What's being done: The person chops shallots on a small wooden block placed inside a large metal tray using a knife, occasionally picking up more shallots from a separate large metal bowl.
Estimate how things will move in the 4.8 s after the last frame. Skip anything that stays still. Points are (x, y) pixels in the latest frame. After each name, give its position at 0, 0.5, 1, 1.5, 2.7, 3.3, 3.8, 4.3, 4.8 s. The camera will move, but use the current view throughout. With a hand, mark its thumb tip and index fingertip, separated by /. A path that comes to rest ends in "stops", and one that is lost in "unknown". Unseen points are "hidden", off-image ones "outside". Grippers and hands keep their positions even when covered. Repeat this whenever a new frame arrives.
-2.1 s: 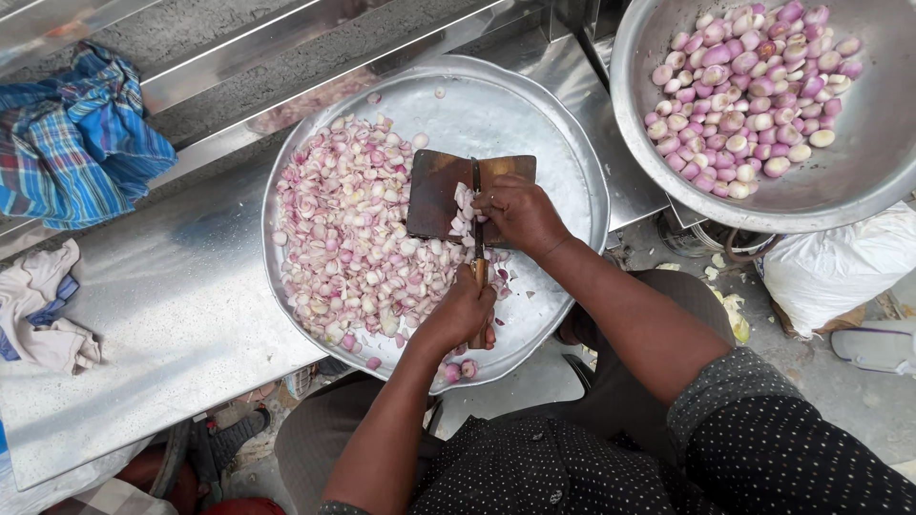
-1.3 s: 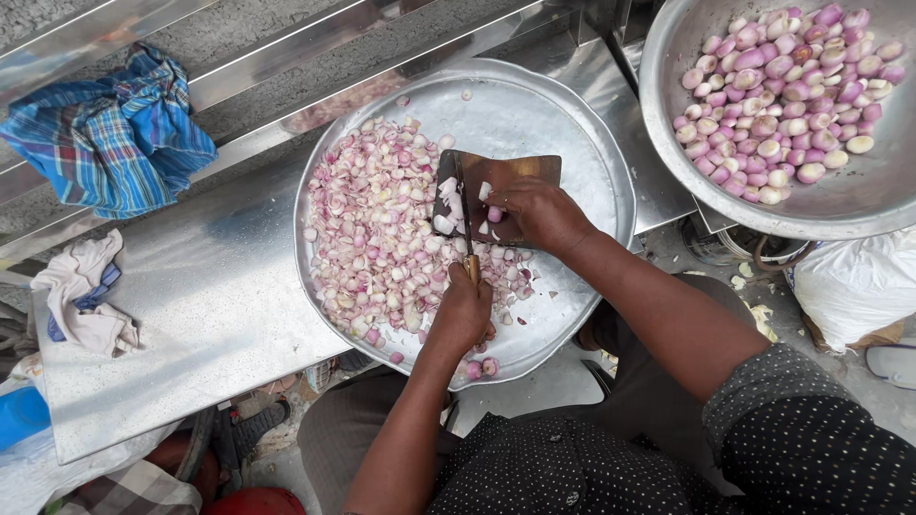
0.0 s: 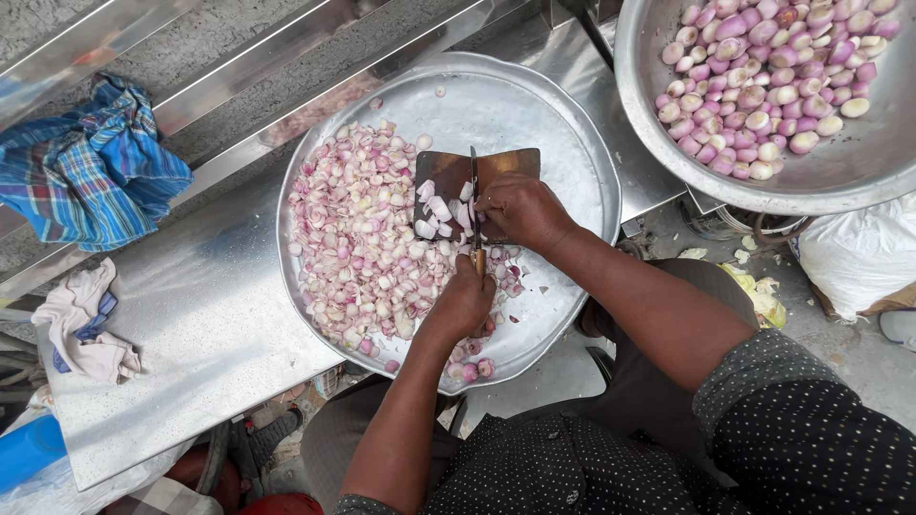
knife with wooden handle: (477, 217) (476, 218) (473, 219) (472, 214) (352, 301) (375, 302) (405, 304) (430, 274) (472, 218)
small peeled pink shallot: hidden hidden hidden hidden (458, 317) (460, 322) (480, 307) (497, 242) (486, 206)
left hand: (489, 277)/(473, 276) (493, 272)/(479, 268) (490, 277)/(472, 274) (493, 272)/(477, 273) (373, 357)/(359, 356) (392, 360)/(381, 356) (415, 362)/(399, 353) (441, 337)/(428, 326) (486, 271)/(477, 273)
right hand: (485, 211)/(480, 208) (486, 211)/(478, 207) (488, 207)/(482, 203) (484, 200)/(485, 190) (466, 321)/(460, 314) (465, 333)/(460, 317) (483, 319)/(478, 300) (501, 252)/(488, 230) (493, 209)/(488, 203)

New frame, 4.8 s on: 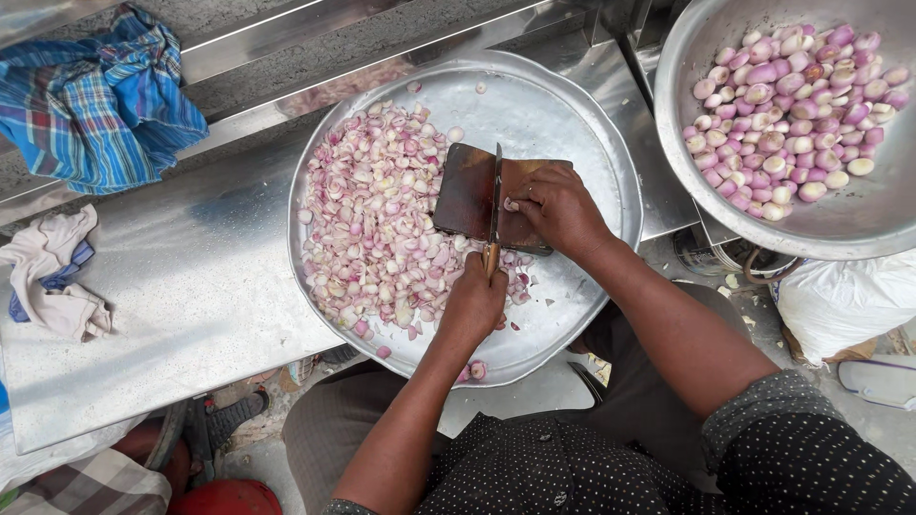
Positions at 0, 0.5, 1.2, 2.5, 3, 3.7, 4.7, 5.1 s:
knife with wooden handle: (495, 215) (502, 214) (502, 225) (502, 218) (463, 260) (403, 299) (497, 209) (499, 221)
small peeled pink shallot: hidden hidden hidden hidden hidden (476, 313) (510, 214) (509, 211)
left hand: (503, 270)/(491, 271) (505, 271)/(482, 261) (506, 282)/(487, 277) (512, 278)/(498, 276) (472, 318)/(453, 315) (419, 356)/(405, 350) (506, 265)/(493, 271) (501, 283)/(486, 283)
right hand: (518, 208)/(514, 201) (512, 210)/(511, 205) (512, 210)/(509, 203) (513, 204)/(509, 202) (526, 184)/(509, 169) (487, 317)/(480, 306) (516, 220)/(511, 210) (514, 218)/(510, 212)

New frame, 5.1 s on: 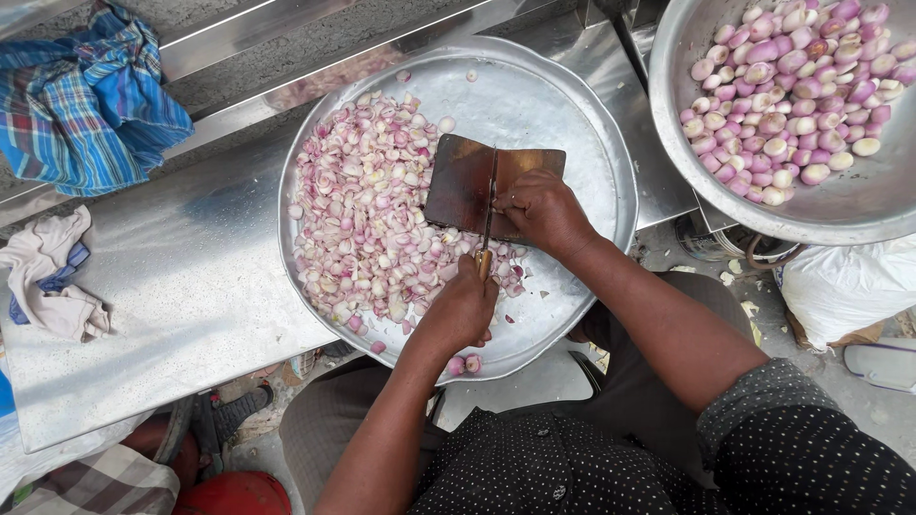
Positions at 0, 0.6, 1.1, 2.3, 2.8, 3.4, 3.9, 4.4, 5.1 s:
knife with wooden handle: (488, 216) (495, 216) (494, 221) (452, 221) (392, 262) (382, 289) (454, 242) (497, 200) (496, 212)
small peeled pink shallot: (498, 206) (495, 204) (491, 201) (452, 204) hidden hidden hidden hidden hidden
small peeled pink shallot: hidden hidden hidden hidden hidden (459, 317) (506, 202) (505, 207) (496, 196)
left hand: (491, 279)/(475, 278) (503, 273)/(483, 267) (504, 281)/(492, 276) (477, 283)/(460, 285) (415, 316)/(403, 321) (407, 345)/(397, 352) (462, 300)/(448, 299) (501, 257)/(486, 261) (507, 279)/(489, 277)
right hand: (504, 213)/(500, 207) (504, 210)/(501, 204) (501, 210)/(496, 206) (509, 204)/(503, 202) (499, 216)/(492, 209) (465, 321)/(458, 310) (513, 209)/(511, 199) stops

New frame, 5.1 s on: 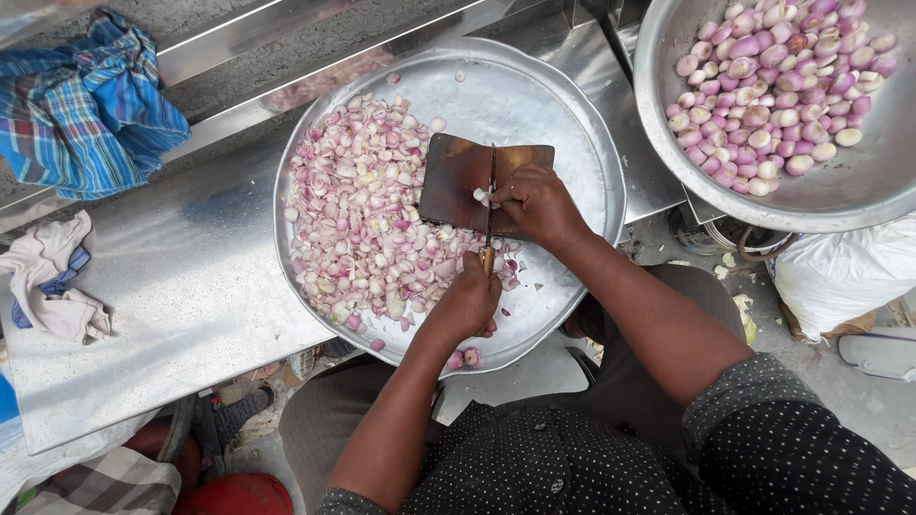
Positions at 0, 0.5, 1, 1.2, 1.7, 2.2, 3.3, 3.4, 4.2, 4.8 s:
knife with wooden handle: (490, 213) (493, 218) (486, 209) (495, 214) (458, 221) (399, 250) (469, 250) (482, 235) (502, 207) (506, 212)
small peeled pink shallot: (490, 197) (489, 202) (492, 205) (494, 205) (450, 203) hidden hidden hidden hidden hidden
left hand: (502, 280)/(483, 278) (505, 281)/(494, 279) (493, 270)/(476, 270) (504, 274)/(487, 269) (474, 287)/(458, 286) (421, 313)/(406, 310) (479, 307)/(458, 301) (491, 286)/(470, 282) (512, 269)/(492, 269) (515, 276)/(500, 274)
right hand: (503, 204)/(498, 201) (503, 203)/(499, 203) (503, 207)/(500, 206) (506, 208)/(503, 207) (523, 188)/(512, 180) (502, 221)/(501, 210) (509, 221)/(511, 212) (510, 217)/(509, 209) (514, 202)/(512, 201) (514, 201)/(511, 199)

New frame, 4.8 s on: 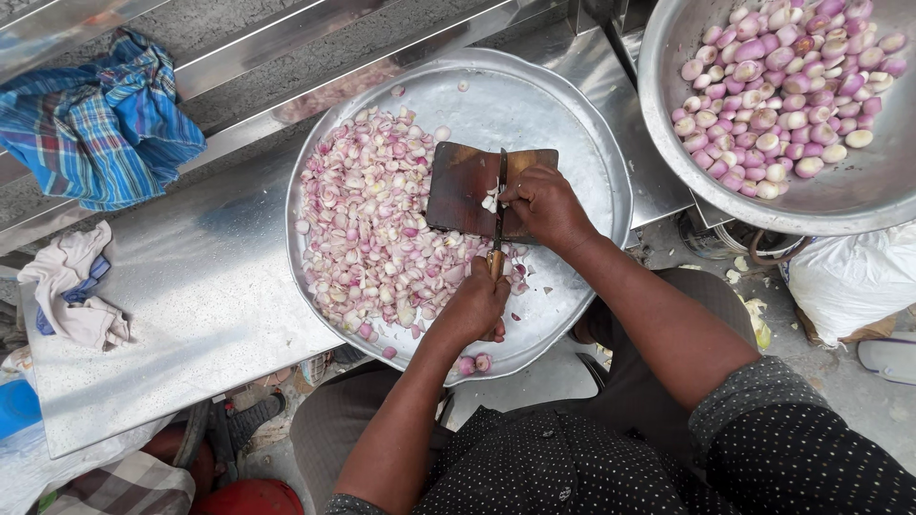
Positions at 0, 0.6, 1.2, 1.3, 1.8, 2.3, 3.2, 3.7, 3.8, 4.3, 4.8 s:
knife with wooden handle: (499, 216) (482, 213) (481, 224) (454, 231) (413, 251) (387, 292) (453, 241) (487, 207) (482, 205) (494, 209) (494, 215)
small peeled pale shallot: (497, 200) (496, 205) (472, 198) (442, 203) hidden hidden hidden hidden hidden hidden hidden
small round peeled shallot: (484, 363) (484, 363) (484, 363) (484, 363) (484, 363) (475, 357) (508, 207) stops
left hand: (509, 280)/(494, 278) (489, 272)/(473, 275) (494, 287)/(478, 287) (477, 287)/(459, 284) (432, 313)/(414, 311) (408, 348)/(397, 348) (473, 299)/(455, 292) (499, 264)/(484, 265) (499, 262)/(484, 262) (497, 273)/(479, 265) (502, 277)/(482, 273)
right hand: (507, 205)/(504, 203) (508, 207)/(504, 206) (514, 191)/(507, 185) (516, 192)/(509, 185) (506, 212)/(503, 199) (485, 356)/(475, 346) (519, 216)/(514, 204) (506, 218)/(501, 205) stops

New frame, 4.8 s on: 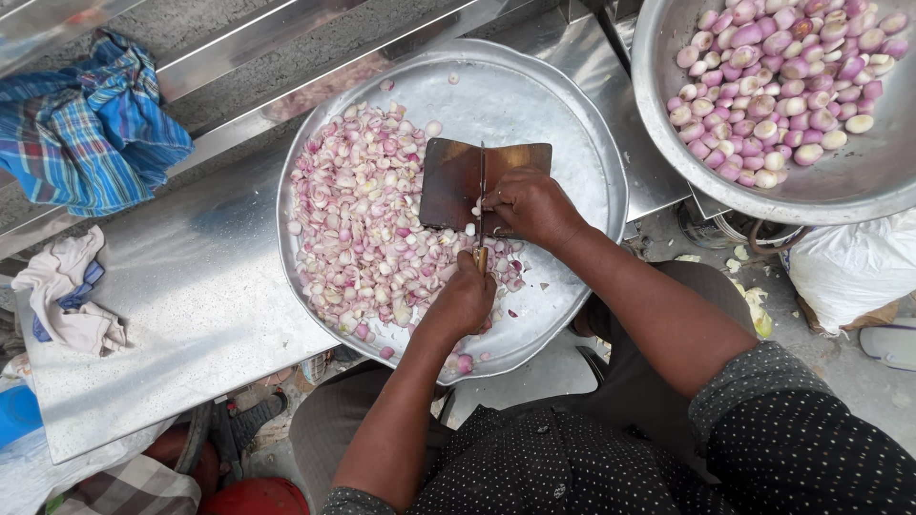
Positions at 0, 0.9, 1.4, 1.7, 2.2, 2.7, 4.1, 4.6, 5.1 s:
knife with wooden handle: (481, 212) (479, 216) (472, 209) (481, 212) (452, 219) (424, 249) (365, 304) (370, 304) (432, 271)
small round peeled shallot: (482, 209) (473, 207) (479, 210) (481, 212) (444, 210) hidden hidden hidden hidden
small peeled pink shallot: hidden hidden hidden hidden hidden hidden (445, 325) (446, 327) (495, 195)
left hand: (489, 274)/(470, 270) (494, 278)/(482, 272) (482, 271)/(465, 269) (494, 273)/(476, 269) (482, 271)/(469, 273) (457, 305)/(438, 303) (393, 359)/(374, 351) (395, 360)/(376, 351) (448, 329)/(433, 319)
right hand: (493, 211)/(487, 207) (490, 207)/(486, 203) (491, 206)/(488, 204) (492, 207)/(490, 206) (494, 198)/(487, 193) (507, 175)/(485, 164) (454, 326)/(451, 320) (455, 335)/(441, 320) (504, 202)/(498, 195)

